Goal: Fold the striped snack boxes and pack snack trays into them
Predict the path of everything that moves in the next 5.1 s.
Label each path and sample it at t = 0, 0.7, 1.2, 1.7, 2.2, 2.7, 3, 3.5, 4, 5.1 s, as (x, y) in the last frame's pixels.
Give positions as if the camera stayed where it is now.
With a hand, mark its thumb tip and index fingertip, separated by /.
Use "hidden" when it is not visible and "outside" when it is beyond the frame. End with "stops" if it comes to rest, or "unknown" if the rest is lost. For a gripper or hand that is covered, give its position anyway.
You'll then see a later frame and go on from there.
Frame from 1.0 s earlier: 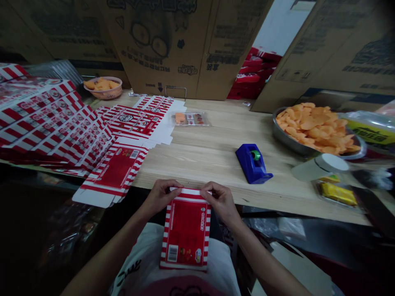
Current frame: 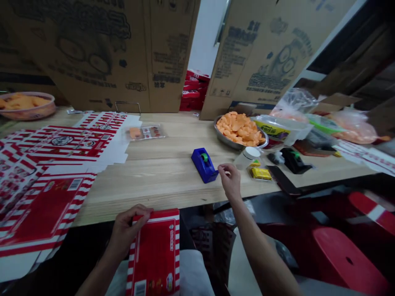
red and white striped snack box: (155, 255) (156, 255) (161, 257) (165, 252) (151, 203) outside outside stops
red and white striped snack box: (46, 212) (46, 212) (46, 212) (46, 212) (46, 212) (46, 212) (49, 215) (51, 216) (70, 212) (127, 203)
left hand: (148, 215)/(147, 221) (154, 213)/(152, 210) (163, 214)/(159, 215) (161, 229)/(160, 219) unknown
right hand: (217, 168)/(217, 170) (215, 179)/(217, 183) (174, 213)/(178, 217) (163, 226)/(162, 219) (155, 184)/(153, 184) (74, 179)/(76, 180) (52, 182)/(53, 179) (41, 179)/(46, 181) (74, 168)/(82, 159) (142, 197)/(139, 199)

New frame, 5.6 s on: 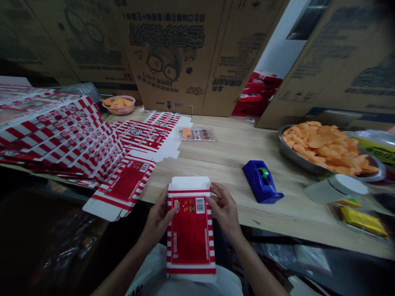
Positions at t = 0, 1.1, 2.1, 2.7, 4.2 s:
red and white striped snack box: (191, 232) (191, 244) (195, 245) (198, 235) (183, 235)
left hand: (177, 209)/(177, 191) (183, 209)/(184, 211) (187, 214)/(187, 212) (198, 193)/(195, 188) (203, 204)/(202, 201)
right hand: (206, 196)/(212, 184) (211, 215)/(210, 216) (220, 223)/(219, 213) (277, 188)/(277, 192) (214, 209)/(196, 209)

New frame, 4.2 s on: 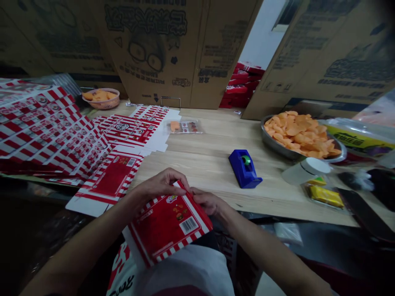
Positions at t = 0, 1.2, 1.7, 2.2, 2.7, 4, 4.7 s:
red and white striped snack box: (168, 222) (167, 174) (165, 171) (162, 176) (164, 177) (177, 216) (172, 240)
clear wrapped snack tray: (185, 127) (193, 132) (209, 145) (208, 143) (205, 155) hidden hidden
left hand: (186, 192)/(186, 190) (174, 188)/(170, 161) (176, 181)/(168, 157) (174, 186)/(167, 162) (177, 188)/(168, 161) (173, 198)/(162, 175) (165, 199)/(157, 204)
right hand: (196, 195)/(181, 198) (183, 125)/(181, 127) (198, 139)/(194, 140) (196, 138)/(192, 139) (186, 159)/(179, 160) (193, 189)/(198, 180) (192, 202)/(193, 198)

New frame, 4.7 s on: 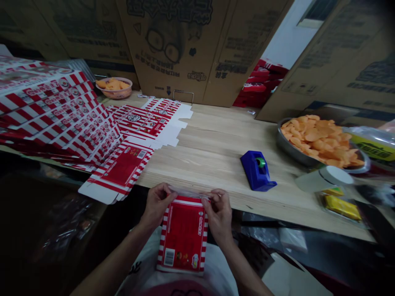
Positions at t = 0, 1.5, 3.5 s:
red and white striped snack box: (184, 234) (187, 227) (192, 235)
left hand: (178, 193)/(169, 197) (181, 196)/(185, 184) (202, 199)/(198, 202)
right hand: (204, 198)/(206, 195) (204, 200)/(203, 192) (273, 193)/(274, 199)

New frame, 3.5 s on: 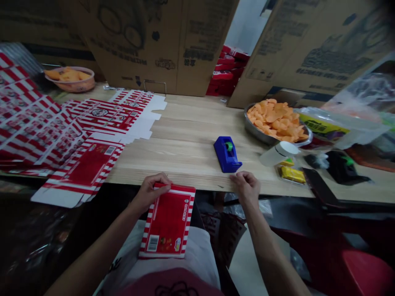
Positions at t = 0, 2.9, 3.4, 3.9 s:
red and white striped snack box: (169, 221) outside stops
left hand: (171, 185)/(169, 189) (28, 279)/outside unknown
right hand: (237, 171)/(239, 175) (128, 178)/(134, 180) (134, 177)/(139, 175) (133, 189)/(137, 185)

